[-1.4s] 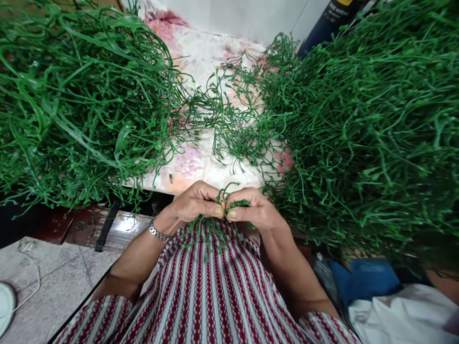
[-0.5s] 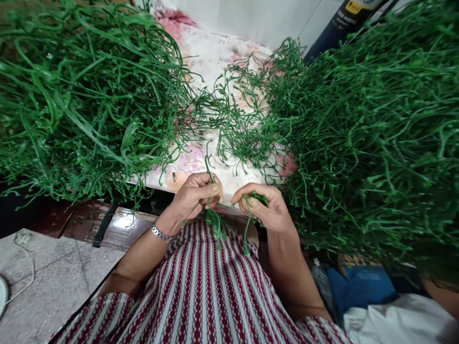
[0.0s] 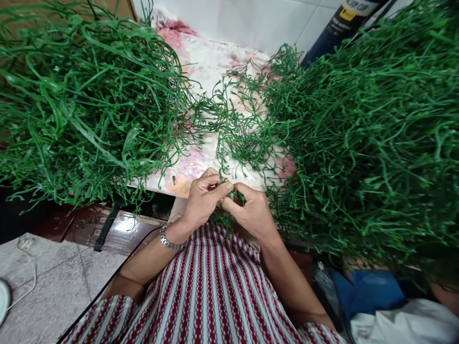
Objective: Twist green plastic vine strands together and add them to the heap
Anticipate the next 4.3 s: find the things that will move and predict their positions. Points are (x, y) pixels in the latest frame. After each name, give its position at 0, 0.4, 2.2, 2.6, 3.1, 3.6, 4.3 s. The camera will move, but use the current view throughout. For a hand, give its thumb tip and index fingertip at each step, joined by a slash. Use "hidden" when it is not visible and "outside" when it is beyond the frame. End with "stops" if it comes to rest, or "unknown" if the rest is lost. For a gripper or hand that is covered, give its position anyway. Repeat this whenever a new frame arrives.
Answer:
green plastic vine sprig bunch: hidden hidden (234, 214) (227, 207) (226, 195) (227, 198) (223, 205)
left hand: (232, 183)/(225, 193) (226, 184)/(220, 196) (228, 169)/(225, 183) (229, 172)/(232, 160) (221, 190)/(224, 192) (221, 197)/(227, 196) (227, 199)/(221, 203)
right hand: (222, 197)/(228, 199) (225, 207)/(227, 213) (251, 224)/(246, 209) (232, 204)/(225, 199) (240, 197)/(232, 187) (234, 197)/(227, 188) (230, 200)/(227, 196)

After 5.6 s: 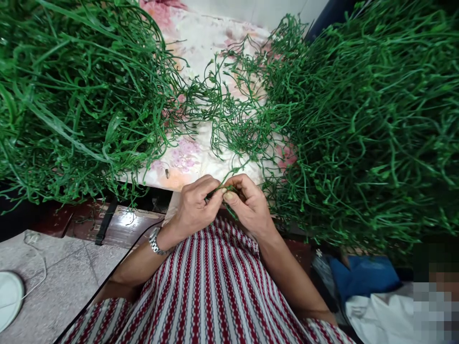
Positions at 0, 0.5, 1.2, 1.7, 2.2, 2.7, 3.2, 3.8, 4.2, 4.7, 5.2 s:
green plastic vine sprig bunch: (224, 194) (226, 196) (226, 206) (225, 218) (220, 201) (223, 200) (219, 217) (214, 202) (217, 197) (221, 197) (220, 200)
left hand: (221, 190)/(216, 201) (218, 196)/(218, 203) (230, 202)/(214, 212) (219, 214)/(203, 223) (227, 192)/(224, 192) (220, 196)/(217, 202) (220, 214)/(214, 222) (216, 194)/(214, 192) (215, 186)/(218, 185) (220, 189)/(221, 190) (220, 194)/(218, 194)
right hand: (226, 192)/(227, 188) (227, 194)/(223, 192) (229, 202)/(226, 204) (245, 214)/(246, 229) (228, 196)/(226, 187) (220, 201)/(228, 210) (230, 217)/(226, 229) (227, 200)/(227, 211) (225, 193)/(225, 204) (217, 198)/(225, 202) (219, 197)/(220, 204)

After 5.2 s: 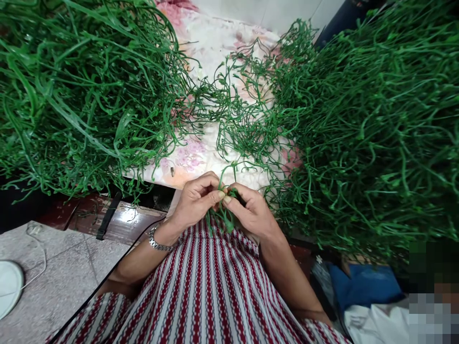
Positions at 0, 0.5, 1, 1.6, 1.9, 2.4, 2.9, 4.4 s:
green plastic vine sprig bunch: (225, 201) (221, 202) (224, 211) (221, 203) (225, 197) (232, 200) (233, 200) (230, 206)
left hand: (226, 194)/(223, 195) (222, 191)/(219, 196) (220, 190)/(214, 200) (219, 175)/(214, 182) (237, 177)/(230, 184) (223, 174)/(220, 177) (224, 201)/(221, 192) (222, 212)/(208, 217)
right hand: (224, 198)/(225, 204) (219, 204)/(217, 206) (221, 213)/(212, 211) (236, 200)/(234, 202) (217, 194)/(222, 193) (229, 197)/(224, 196) (226, 198)/(224, 197) (224, 209)/(222, 214)

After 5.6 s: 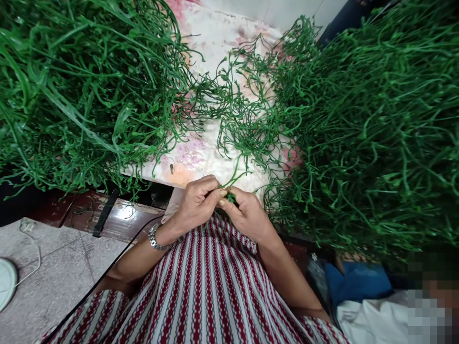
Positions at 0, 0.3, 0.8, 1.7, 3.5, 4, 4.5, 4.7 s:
green plastic vine sprig bunch: (229, 195) (223, 205) (225, 189) (227, 214) (245, 205) hidden hidden hidden
left hand: (225, 191)/(209, 202) (213, 177)/(209, 183) (224, 176)/(217, 188) (212, 159)/(205, 179) unknown
right hand: (219, 199)/(224, 204) (228, 210)/(225, 217) (216, 194)/(216, 188) (212, 225)/(222, 233) (233, 203)/(230, 207) (418, 194)/outside (419, 198)/outside (397, 190)/(448, 176)

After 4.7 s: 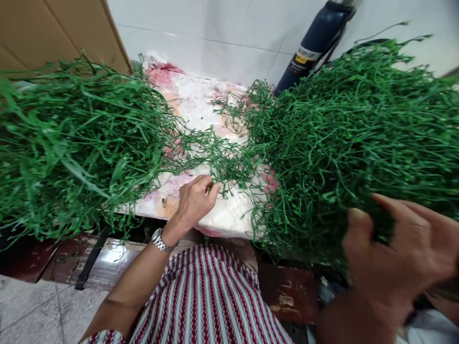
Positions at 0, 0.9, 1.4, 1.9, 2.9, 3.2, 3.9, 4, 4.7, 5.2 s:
green plastic vine sprig bunch: hidden hidden hidden (226, 198) (177, 217) (174, 221) (194, 230) (194, 232) stops
loose tangle of green vine strands: (231, 163) (231, 163) (231, 163) (231, 163) (211, 163) (209, 164) (212, 159) (222, 154) (223, 161) (223, 161)
left hand: (215, 183)/(209, 191) (216, 189)/(210, 195) (235, 214)/(233, 216) (236, 213)/(233, 217) (180, 229)/(181, 234) (168, 229)/(162, 238) (194, 242)/(188, 252) (193, 245)/(185, 256) (192, 244)/(181, 253) (192, 241)/(185, 248)
right hand: (339, 205)/(364, 192) (377, 263)/(358, 239) (200, 233)/(193, 229) (220, 200)/(217, 192) (223, 178)/(228, 162) (225, 185)/(225, 169) (195, 183)/(191, 178) (202, 172)/(199, 164) (210, 169)/(205, 161) (223, 197)/(221, 196)

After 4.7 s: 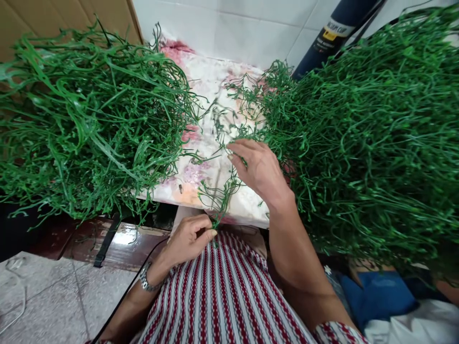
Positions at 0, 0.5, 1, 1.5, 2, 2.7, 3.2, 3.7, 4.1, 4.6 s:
green plastic vine sprig bunch: (214, 223) (215, 221) (229, 195) (227, 229) (233, 227) (229, 213) (224, 212) (222, 210) (222, 206) (234, 202)
left hand: (214, 230)/(203, 238) (215, 227)/(208, 233) (217, 201)/(227, 197) (220, 227)/(223, 237) (222, 228)/(218, 233) (226, 217)/(220, 225) (223, 217)/(219, 225) (222, 213)/(222, 220) (221, 209)/(227, 207) (230, 202)/(228, 208)
right hand: (234, 155)/(227, 147) (243, 185)/(241, 184) (246, 182)/(235, 182) (238, 149)/(232, 144) (245, 153)/(237, 136) (170, 50)/(155, 48) (148, 60)/(133, 53) (238, 112)/(215, 106) (255, 186)/(243, 182) (272, 198)/(255, 189)

